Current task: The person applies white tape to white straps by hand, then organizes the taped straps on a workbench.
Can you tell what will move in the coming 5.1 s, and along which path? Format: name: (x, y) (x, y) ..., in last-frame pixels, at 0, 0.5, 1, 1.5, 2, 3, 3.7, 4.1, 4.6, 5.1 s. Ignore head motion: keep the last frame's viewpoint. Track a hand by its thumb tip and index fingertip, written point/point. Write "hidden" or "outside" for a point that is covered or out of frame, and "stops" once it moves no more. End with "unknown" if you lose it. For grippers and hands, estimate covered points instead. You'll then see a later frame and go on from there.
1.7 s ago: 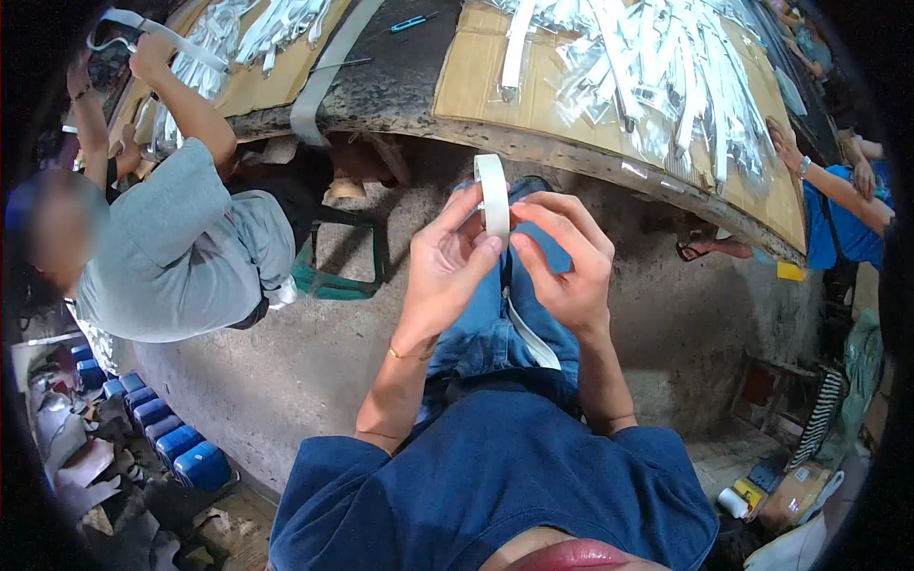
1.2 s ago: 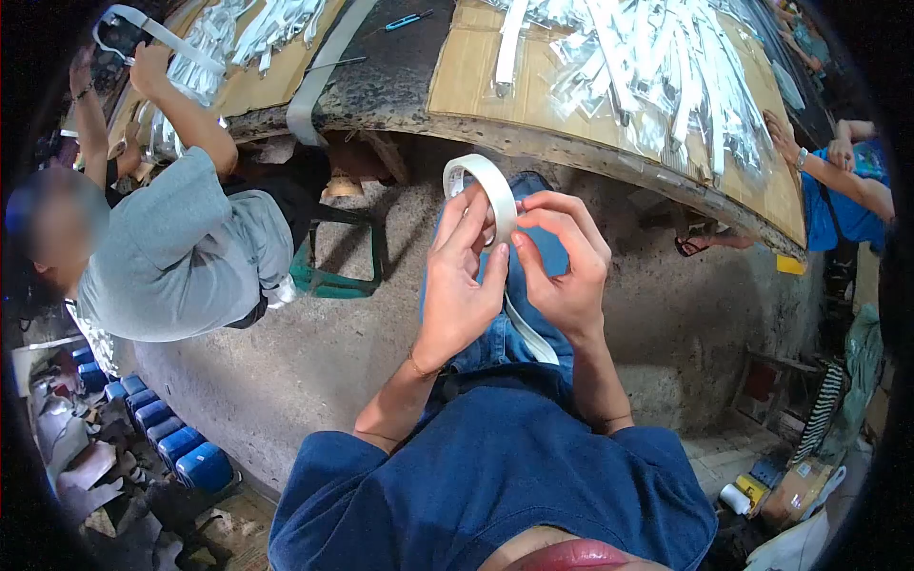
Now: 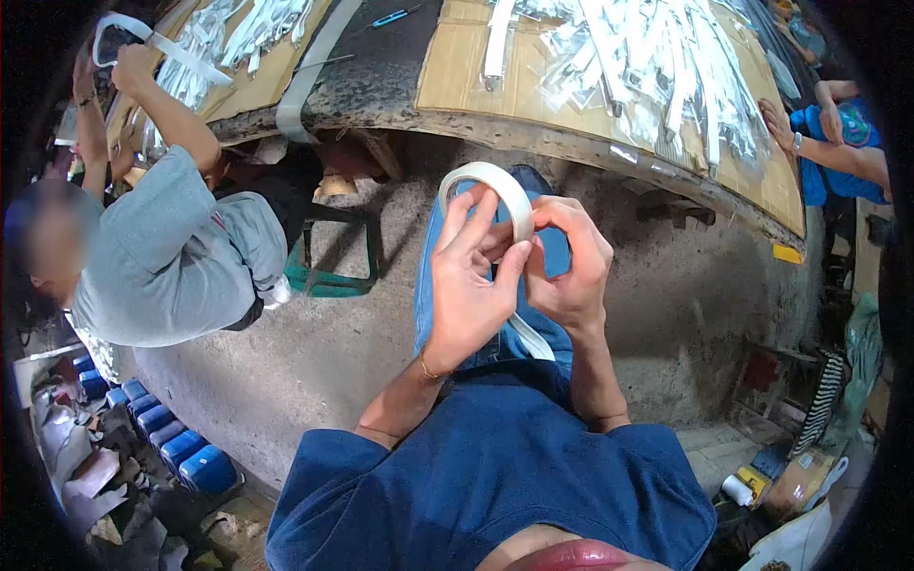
roll of tape: (487, 203) (490, 202) (494, 202) (502, 205) (523, 204) (531, 222) (474, 226) (482, 186) hidden hidden
left hand: (522, 246)/(501, 182) (521, 245)/(498, 181) (524, 244)/(503, 182) (531, 247)/(509, 186) (539, 248)/(514, 183) (539, 243)/(529, 195) (479, 227)/(465, 226) (488, 187)/(473, 187) (491, 181)/(475, 185) (489, 183)/(484, 180)
right hand: (534, 238)/(539, 216) (531, 240)/(533, 219) (535, 236)/(541, 214) (545, 230)/(552, 218) (549, 235)/(560, 225) (539, 216)/(552, 213) (520, 209)/(536, 197) (517, 177)/(539, 174) (516, 177)/(533, 173) (515, 178)/(531, 174)

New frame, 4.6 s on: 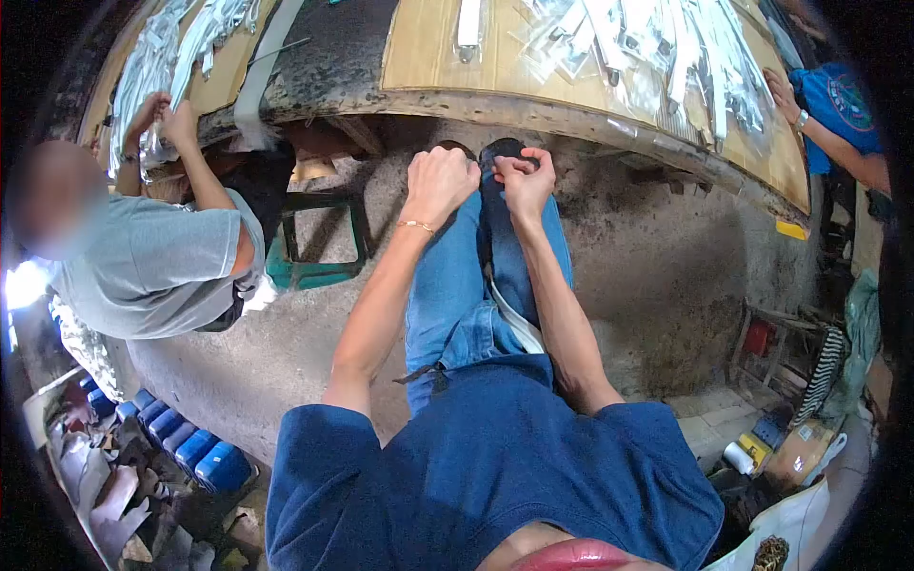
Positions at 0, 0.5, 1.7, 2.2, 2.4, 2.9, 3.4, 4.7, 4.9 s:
roll of tape: hidden hidden (426, 139) (410, 79) (362, 30) (334, 14) hidden (380, 5) (380, 5)
left hand: (473, 165)/(455, 169) (471, 166)/(466, 161) (445, 137)/(445, 133) (417, 74)/(395, 107) (386, 25)/(355, 45) (394, 24)/(374, 15) (415, 2)/outside (488, 167)/(476, 178) (490, 174)/(478, 185)
right hand: (502, 156)/(520, 150) (500, 157)/(518, 152) (458, 134)/(507, 65) (447, 66)/(520, 6) (420, 22)/outside (418, 14)/outside (552, 6)/outside (570, 54)/(599, 42) (572, 55)/(599, 43)

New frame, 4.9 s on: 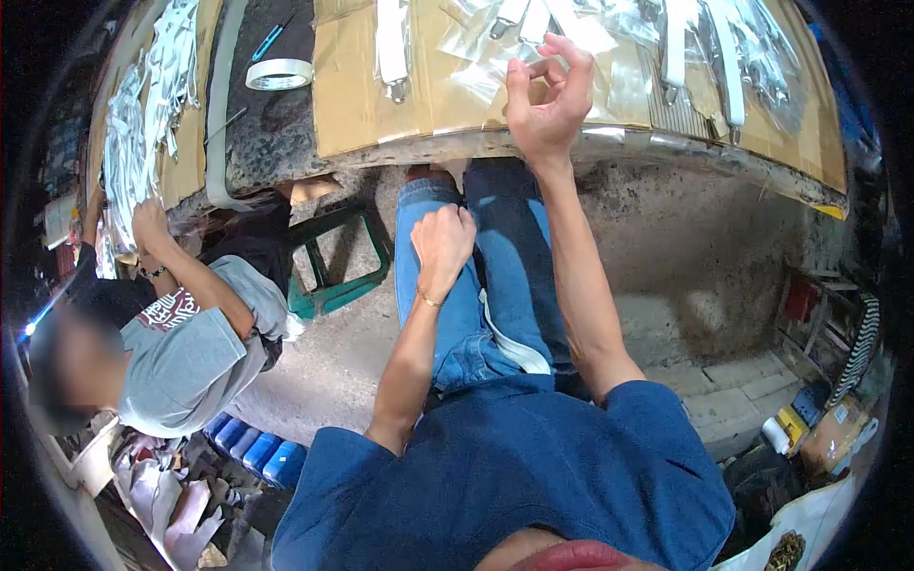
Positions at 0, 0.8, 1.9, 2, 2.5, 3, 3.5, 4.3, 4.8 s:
white suspenders in clear plastic sleeves: (391, 34) (391, 34) outside hidden outside outside outside outside outside
left hand: (463, 209)/(455, 220) (438, 241)/(422, 231) unknown
right hand: (513, 64)/(544, 39) (511, 71)/(539, 47) (508, 77)/(539, 39) (520, 61)/(562, 20) (528, 25)/outside (532, 26)/outside (536, 28)/outside outside outside

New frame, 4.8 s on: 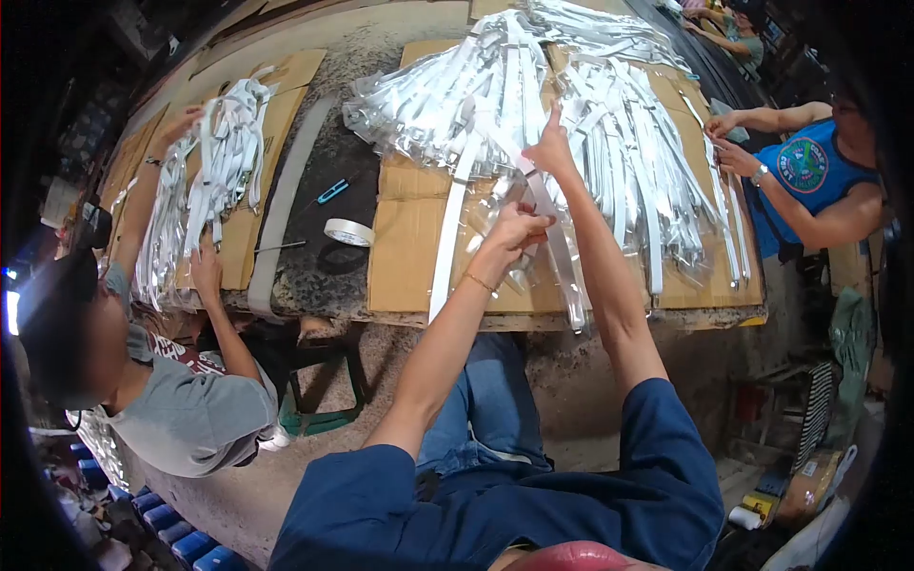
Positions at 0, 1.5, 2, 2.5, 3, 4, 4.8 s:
white suspenders in clear plastic sleeves: (503, 168) (495, 169) (489, 172) (484, 172) (480, 160) (581, 353) (538, 518)
left hand: (550, 219)/(536, 207) (502, 139)/(498, 151) (504, 153)/(494, 158) (475, 142)/(465, 146) (475, 126)/(466, 124) (533, 305)/(523, 241) (537, 423)/(526, 366)
right hand: (520, 152)/(559, 101) (509, 137)/(536, 95) (502, 141)/(527, 102) (498, 138)/(525, 100) (490, 114)/(515, 53) (635, 278)/(760, 74) unknown

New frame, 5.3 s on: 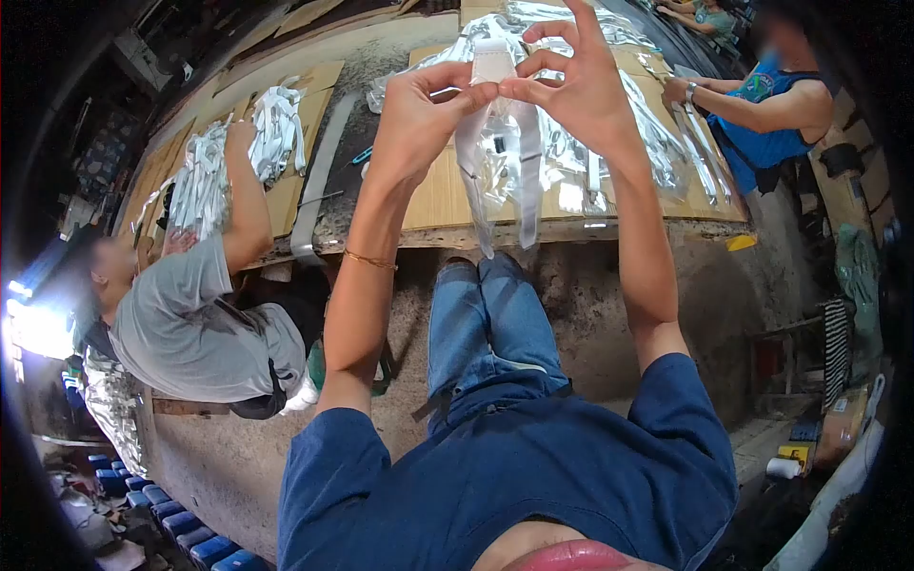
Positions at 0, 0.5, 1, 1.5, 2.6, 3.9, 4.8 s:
white suspenders in clear plastic sleeves: (497, 131) (503, 135) (509, 121) (495, 122) (488, 165) (493, 160) (495, 156)
left hand: (493, 89)/(487, 83) (518, 110)/(488, 83) (505, 82)/(487, 77) (497, 79)/(453, 70) (479, 143)/(479, 105) (491, 131)/(453, 126) (470, 117)/(468, 108)
right hand: (507, 89)/outside (515, 76)/outside (542, 52)/outside (540, 73)/(540, 32) (571, 124)/(529, 79) (546, 118)/(578, 72) (513, 125)/(588, 43)

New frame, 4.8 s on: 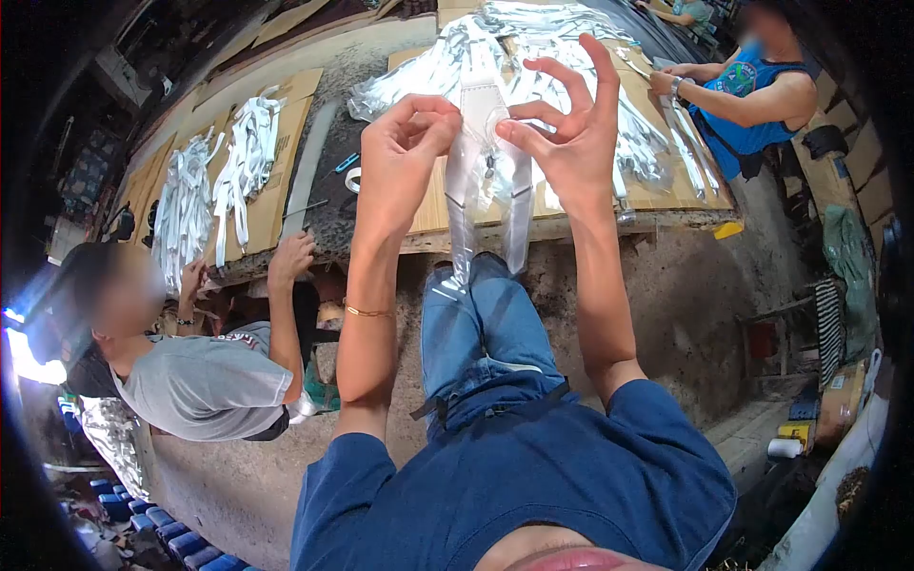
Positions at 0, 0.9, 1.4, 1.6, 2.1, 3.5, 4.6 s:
white suspenders in clear plastic sleeves: (486, 160) (482, 161) (484, 161) (484, 160) (480, 173) (466, 175) (474, 178)
left hand: (458, 121)/(455, 112) (460, 135)/(450, 108) (461, 121)/(447, 101) (462, 113)/(449, 87) (453, 146)/(469, 142) (443, 128)/(444, 125) (449, 145)/(451, 138)
right hand: (502, 128)/(576, 42) (502, 126)/(585, 39) (498, 122)/(583, 32) (506, 110)/(593, 26) (494, 132)/(578, 20) (467, 136)/(525, 49) (466, 132)/(473, 98)

